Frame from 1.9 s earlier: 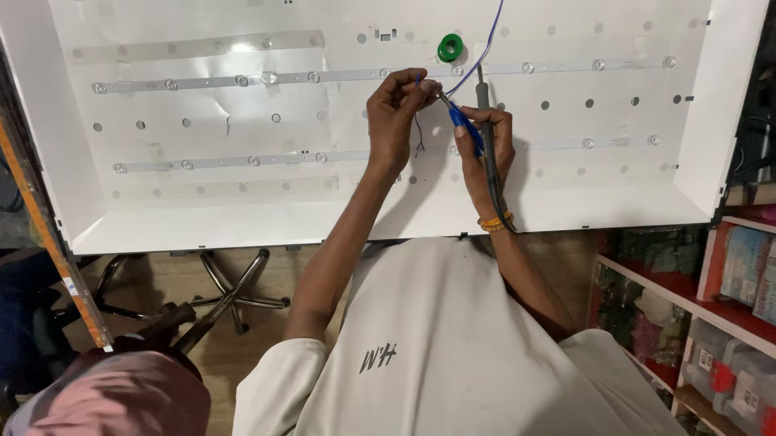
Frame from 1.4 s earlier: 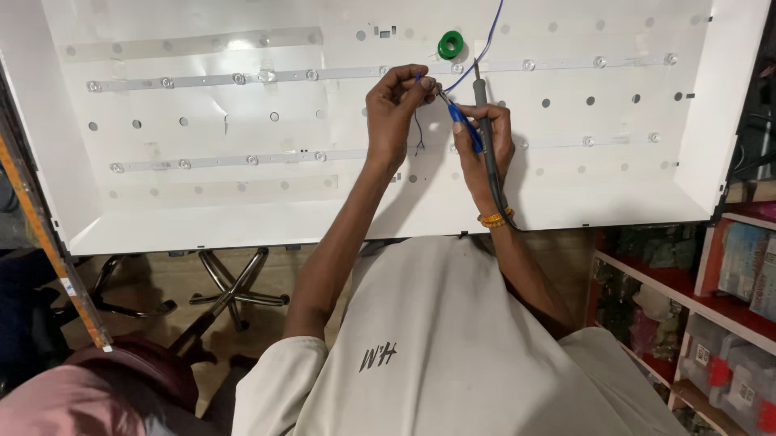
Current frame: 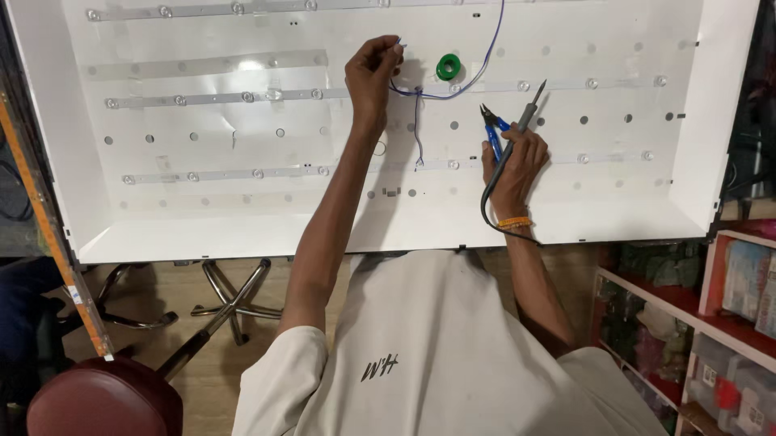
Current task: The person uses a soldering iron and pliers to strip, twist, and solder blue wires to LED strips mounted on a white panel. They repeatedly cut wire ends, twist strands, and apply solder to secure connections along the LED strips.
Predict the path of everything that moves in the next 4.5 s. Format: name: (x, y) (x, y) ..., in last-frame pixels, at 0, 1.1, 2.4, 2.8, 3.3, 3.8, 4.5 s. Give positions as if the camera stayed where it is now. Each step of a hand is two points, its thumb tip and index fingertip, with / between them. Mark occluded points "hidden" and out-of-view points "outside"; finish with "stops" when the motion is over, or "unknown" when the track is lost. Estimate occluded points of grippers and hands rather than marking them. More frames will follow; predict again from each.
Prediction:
grey soldering iron: (518, 133) (465, 17) (457, 33) (460, 38) (461, 39) (478, 35) (469, 43)
blue-handled cutting pliers: (493, 127) (501, 113) stops
long blue wire: (487, 59) outside (487, 6) (490, 10) (493, 11) (498, 2) outside
short blue wire: (401, 90) (401, 54) (403, 49) (407, 54) (412, 60) (426, 47) (420, 37)
left hand: (397, 48)/(398, 41) (402, 11)/outside (401, 31)/(409, 4) (406, 41)/(411, 11) (412, 46)/(414, 17) (416, 46)/(424, 33) (416, 41)/(424, 49)
right hand: (484, 143)/(505, 133) (433, 11)/outside (427, 31)/(438, 22) (428, 39)/(441, 29) (430, 40)/(442, 32) (442, 33)/(463, 21) (434, 49)/(456, 38)

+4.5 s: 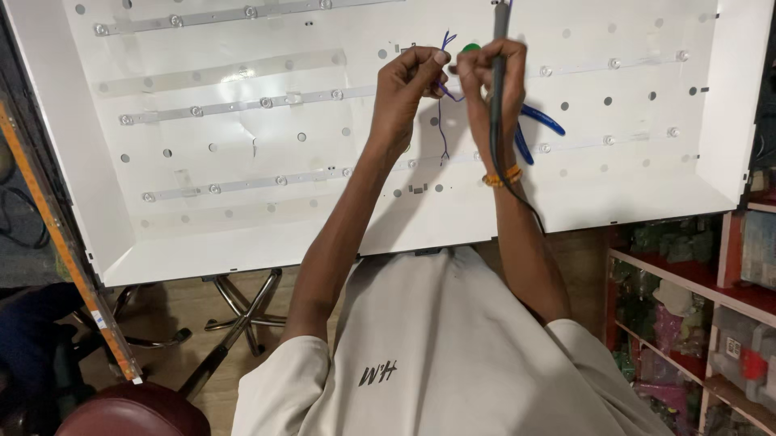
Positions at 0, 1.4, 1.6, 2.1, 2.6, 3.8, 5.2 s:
grey soldering iron: (498, 55) (481, 102) (482, 105) (513, 123) (527, 127) (509, 115) (524, 105)
long blue wire: (510, 7) (516, 53) (517, 54) (500, 62) (500, 58) (518, 44) (533, 22)
short blue wire: (444, 51) (453, 79) (451, 79) (445, 82) (446, 85) (449, 91) (461, 102)
left hand: (441, 56)/(447, 62) (454, 86)/(455, 77) (449, 81)/(449, 84) (445, 81)/(445, 87) (445, 84)/(445, 92) (459, 106)/(458, 106) (474, 125)/(473, 119)
right hand: (461, 64)/(483, 50) (448, 119)/(463, 113) (449, 121)/(466, 114) (500, 138)/(505, 107) (518, 138)/(532, 127) (482, 127)/(497, 112) (485, 127)/(512, 110)

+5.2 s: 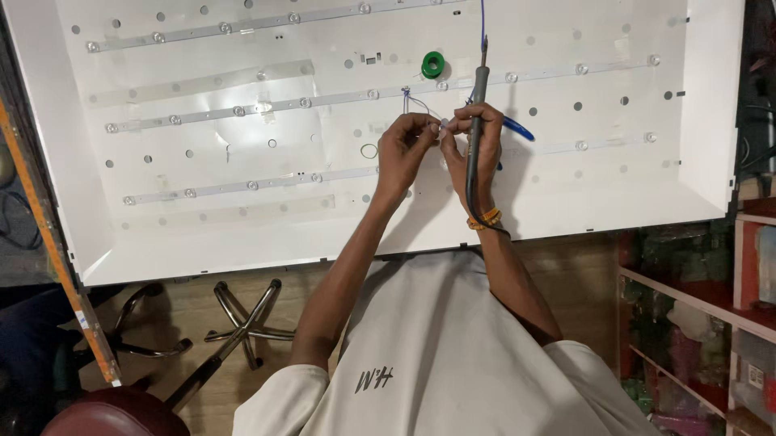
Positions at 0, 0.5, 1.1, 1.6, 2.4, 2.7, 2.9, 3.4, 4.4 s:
grey soldering iron: (478, 107) (466, 109) (481, 108) (487, 105) (473, 88) (475, 87) (474, 87) (471, 96) (485, 129)
long blue wire: (483, 27) (477, 30) (478, 46) (479, 48) (487, 41) (491, 43) (490, 43) (488, 46) (462, 60)
short blue wire: (420, 104) (418, 104) (416, 103) (416, 105) (421, 97) (423, 92) (423, 92) (423, 95) (407, 94)
left hand: (435, 127)/(435, 123) (426, 125)/(429, 126) (417, 116)/(429, 122) (426, 126)/(432, 124) (423, 110)/(426, 110) (423, 107)/(424, 110) (424, 105)/(423, 113) (418, 103)/(424, 109) (422, 110)/(421, 110)
right hand: (444, 129)/(465, 111) (437, 129)/(453, 119) (442, 125)/(472, 109) (448, 123)/(480, 101) (441, 107)/(457, 94) (441, 103)/(455, 94) (442, 102)/(457, 92) (441, 109)/(457, 97) (468, 141)/(470, 134)

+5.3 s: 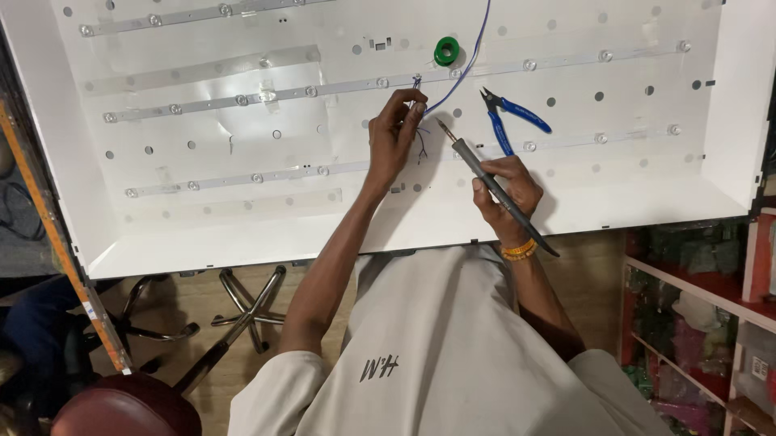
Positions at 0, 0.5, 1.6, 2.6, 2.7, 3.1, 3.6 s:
grey soldering iron: (485, 176) (484, 170) (489, 168) (480, 182) (480, 183) (485, 187) (641, 151)
long blue wire: (473, 58) (473, 55) (453, 66) (447, 70) (447, 70) (448, 71) (459, 68)
short blue wire: (418, 88) (417, 92) (408, 115) (412, 108) (412, 108) (412, 101) (420, 110)
left hand: (421, 104)/(423, 101) (407, 109)/(414, 109) (397, 163)/(402, 137) (411, 149)/(423, 113) (412, 149)/(423, 113) (410, 157)/(424, 108) (408, 145)/(412, 102)
right hand: (476, 177)/(485, 164) (478, 174)/(487, 161) (483, 172)/(492, 160) (466, 179)/(473, 167) (466, 181)/(472, 169) (474, 186)/(480, 175) (640, 151)/(649, 149)

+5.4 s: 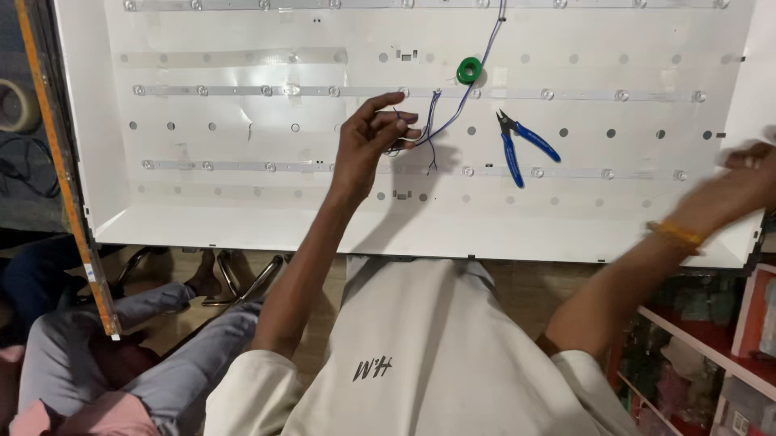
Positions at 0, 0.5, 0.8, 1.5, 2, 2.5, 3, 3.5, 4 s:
long blue wire: (484, 61) (473, 62) (469, 68) (477, 51) (555, 101) (532, 70) stops
short blue wire: (424, 131) (422, 113) (422, 113) (415, 137) (420, 132) (434, 53) (442, 39) (439, 24) (439, 20)
left hand: (401, 122)/(401, 98) (417, 128)/(422, 105) (414, 126)/(417, 110) (422, 44)/(432, 27) (395, 136)/(393, 130) (429, 36)/(433, 36) outside outside outside
right hand: outside (435, 133)/(433, 121) (445, 135)/(447, 132) (445, 112)/(438, 105) (628, 58)/(657, 49) (435, 63)/(436, 48) outside outside outside/(440, 4)

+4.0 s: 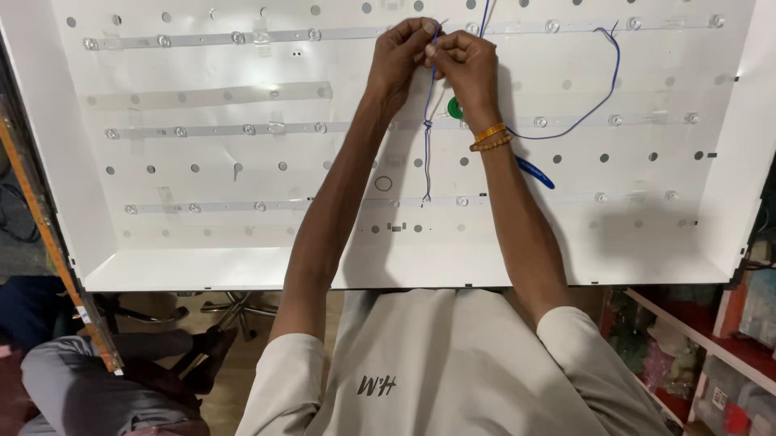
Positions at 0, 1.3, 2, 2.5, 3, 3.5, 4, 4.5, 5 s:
short blue wire: (433, 75) (419, 79) (414, 83) (416, 104) hidden hidden hidden hidden hidden
left hand: (431, 25)/(437, 27) (415, 34)/(423, 37) (412, 29)/(419, 37) (405, 40)/(405, 40) (393, 41)/(392, 45) (409, 37)/(406, 38) (409, 36)/(406, 33) (410, 30)/(403, 30) (411, 29)/(406, 33)
right hand: (430, 51)/(432, 54) (531, 72)/(528, 71) (564, 112)/(560, 110) (613, 136)/(608, 134) outside (695, 138)/(709, 136) (461, 65)/(459, 50) (456, 58)/(466, 47) (446, 60)/(453, 45)

